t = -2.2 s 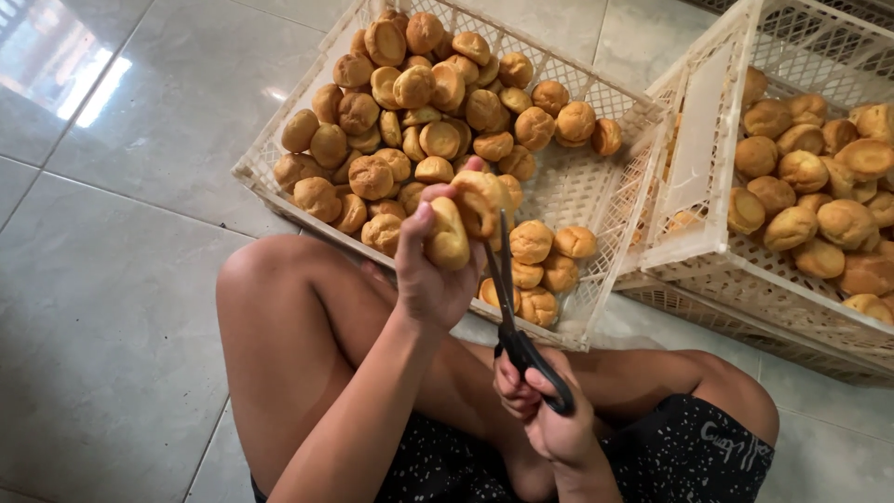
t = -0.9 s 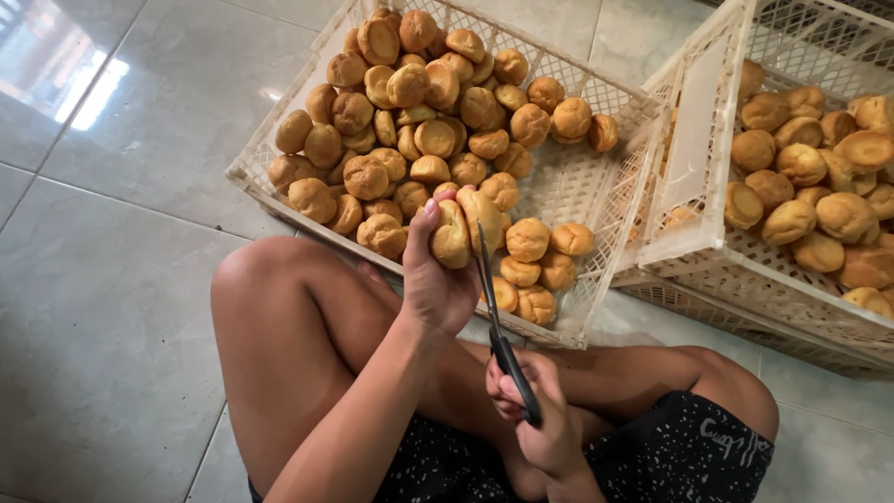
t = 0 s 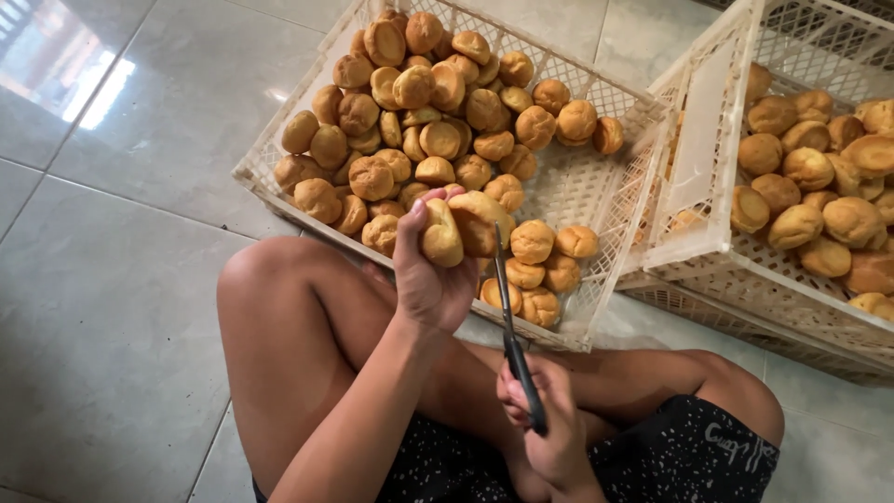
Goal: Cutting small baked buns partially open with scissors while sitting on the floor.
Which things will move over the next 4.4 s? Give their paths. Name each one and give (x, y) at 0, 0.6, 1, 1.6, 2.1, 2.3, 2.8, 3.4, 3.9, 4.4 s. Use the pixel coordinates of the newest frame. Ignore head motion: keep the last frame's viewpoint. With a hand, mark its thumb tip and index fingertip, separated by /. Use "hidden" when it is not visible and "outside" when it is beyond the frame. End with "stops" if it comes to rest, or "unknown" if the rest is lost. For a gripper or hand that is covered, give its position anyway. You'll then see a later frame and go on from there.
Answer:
black-handled scissors: (510, 335) (502, 332) (508, 326) (503, 328) (508, 340) (509, 351) (506, 353) (489, 352) (485, 325) (479, 310)
pair of golden buns: (462, 228) (475, 235) (489, 241) (481, 241) (460, 230) (450, 228) (444, 235) (429, 197) (426, 190) (454, 208)
left hand: (421, 208)/(441, 193) (444, 210)/(463, 201) (460, 218)/(479, 210) (448, 212)/(469, 204) (442, 210)/(460, 194) (444, 222)/(454, 196) (452, 237)/(465, 205) (390, 168)/(408, 162) (375, 163)/(406, 161) (403, 171)/(453, 172)
right hand: (513, 386)/(502, 382) (508, 387)/(496, 385) (511, 378)/(501, 378) (505, 382)/(497, 385) (508, 393)/(509, 410) (515, 404)/(511, 411) (518, 407)/(514, 414) (495, 409)/(486, 406) (498, 373)/(498, 382) (485, 358)/(481, 367)

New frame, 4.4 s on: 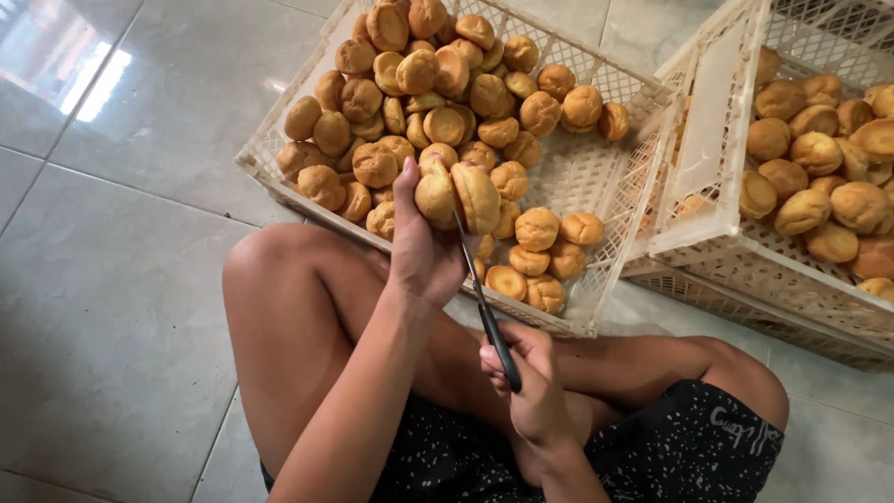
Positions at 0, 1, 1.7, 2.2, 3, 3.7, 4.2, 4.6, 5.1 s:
black-handled scissors: (482, 302) (486, 299) (491, 315) (493, 301) (483, 286) (500, 309) (622, 335) (652, 333) (605, 317)
pair of golden buns: (457, 198) (464, 207) (487, 246) (486, 244) (478, 232) (497, 235) outside hidden hidden
pair of golden buns: hidden hidden hidden hidden hidden hidden hidden (561, 244) (510, 248)
left hand: (405, 160)/(455, 161) (420, 174)/(440, 171) (424, 204)/(474, 192) (435, 199)/(477, 209) (427, 191)/(463, 192) (467, 203)/(492, 194) (888, 164)/(882, 124) (555, 268)/(564, 229) (515, 262)/(510, 235)
right hand: (488, 349)/(484, 359) (494, 350)/(488, 352) (488, 374)/(485, 346) (491, 356)/(482, 338) (487, 337)/(480, 349) (504, 350)/(497, 357) (625, 386)/(594, 381) (655, 402)/(618, 392) (608, 381)/(583, 378)

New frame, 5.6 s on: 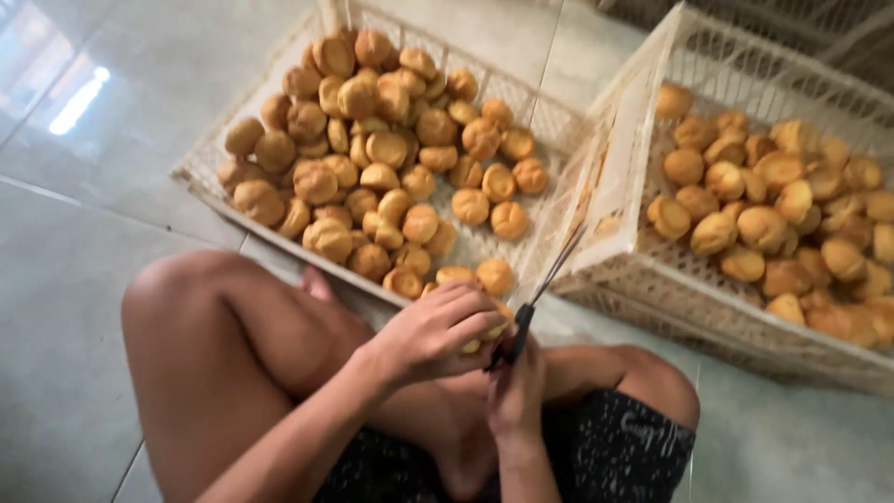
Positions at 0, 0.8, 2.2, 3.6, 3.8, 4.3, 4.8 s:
black-handled scissors: (527, 309) (481, 320) (412, 351) (431, 344) (430, 349) (421, 346) (392, 332)
pair of golden buns: (475, 324) (451, 316) (342, 223) (357, 236) (344, 234) (347, 245) (332, 201)
left hand: (493, 339)/(504, 317) (446, 275)/(464, 281) (304, 197)/(326, 188) (352, 227)/(360, 202) (341, 232)/(345, 202) (354, 258)/(366, 207) (286, 169)/(305, 171)
right hand: (519, 337)/(504, 332) (430, 361)/(476, 317) (421, 403)/(414, 401) (440, 391)/(431, 388) (443, 397)/(433, 397) (427, 388)/(424, 395) (402, 380)/(396, 380)

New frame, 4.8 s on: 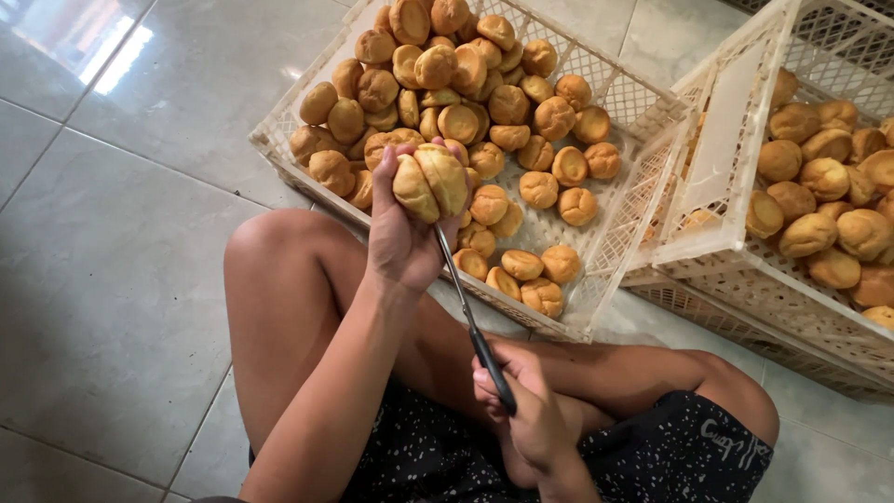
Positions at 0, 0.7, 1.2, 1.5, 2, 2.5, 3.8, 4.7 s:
black-handled scissors: (472, 324) (471, 296) (472, 289) (473, 303) (474, 341) (487, 358) (561, 367) (607, 370)
pair of golden buns: (429, 184) (447, 193) (468, 213) (462, 212) (436, 218) (428, 228) (530, 142) hidden
left hand: (388, 148)/(404, 151) (414, 155)/(457, 155) (431, 169)/(463, 166) (426, 172)/(437, 175) (403, 174)/(416, 187) (399, 184)/(432, 187) (491, 121)/(521, 112) (478, 254)/(480, 215)
right hand: (481, 375)/(474, 374) (475, 345)/(463, 336) (477, 347)/(469, 343) (481, 360)/(468, 352) (478, 398)/(472, 403) (504, 418)/(498, 418) (593, 422)/(569, 409) (631, 431)/(595, 414)

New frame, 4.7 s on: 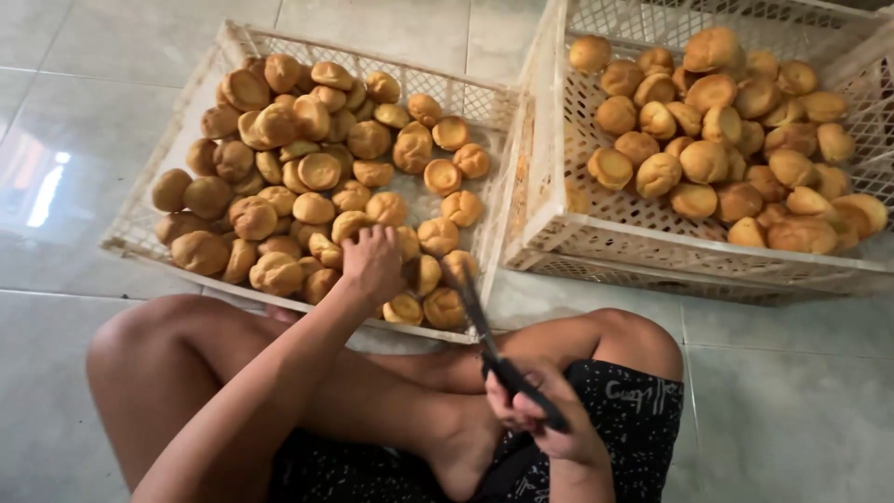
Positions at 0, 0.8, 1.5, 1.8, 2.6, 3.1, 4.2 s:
black-handled scissors: (490, 352) (543, 289) (499, 298) (423, 358) (405, 324) (402, 314) (389, 356)
pair of golden buns: (387, 247) (453, 303) (450, 298) (337, 243) (346, 249) (352, 257) (292, 228)
left hand: (395, 273)/(385, 236) (470, 327)/(466, 272) (430, 278)/(452, 261) (296, 220)/(324, 206) (303, 223)/(330, 217) (315, 230)/(357, 223) (247, 204)/(271, 191)
right hand: (517, 403)/(493, 397) (495, 322)/(508, 314) (450, 331)/(473, 330) (435, 401)/(428, 402) (419, 365)/(418, 368) (410, 355)/(414, 368) (404, 394)/(409, 403)

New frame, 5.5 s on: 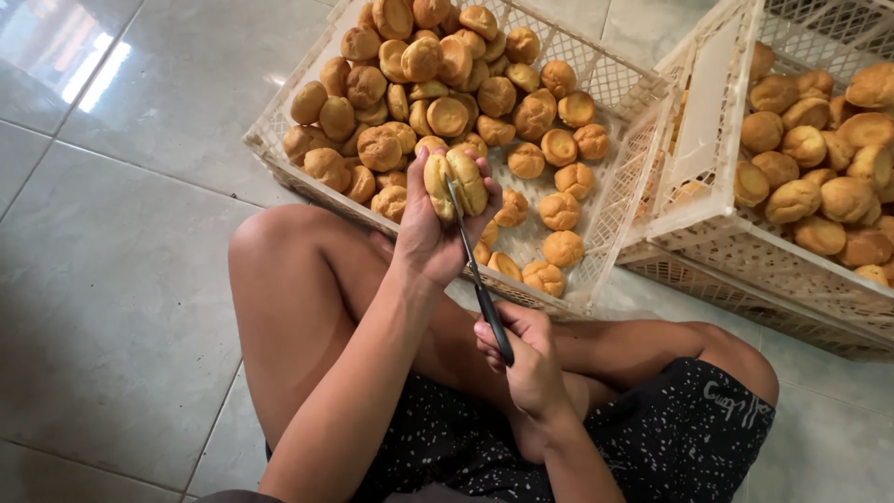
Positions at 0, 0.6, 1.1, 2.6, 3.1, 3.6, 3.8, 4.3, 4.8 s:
black-handled scissors: (478, 284) (495, 316) (491, 311) (487, 309) (595, 307) (725, 329) (690, 303) (638, 293) (611, 276)
pair of golden buns: (454, 184) (433, 178) (443, 184) (459, 183) (616, 97) hidden hidden hidden hidden
pair of golden buns: hidden hidden hidden hidden hidden hidden (445, 198) (414, 190) (558, 254)
left hand: (421, 144)/(452, 148) (401, 150)/(421, 154) (413, 146)/(431, 159) (438, 173)/(466, 121) (639, 90)/(626, 36) (477, 258)/(489, 206) (495, 248)/(504, 198) (442, 247)/(434, 201) (557, 308)/(544, 271)
right hand: (484, 325)/(477, 332) (507, 366)/(505, 369) (503, 362)/(499, 365) (498, 355)/(495, 363) (603, 355)/(586, 350) (702, 388)/(671, 374) (667, 364)/(643, 351) (621, 334)/(611, 331) (561, 319)/(569, 306)

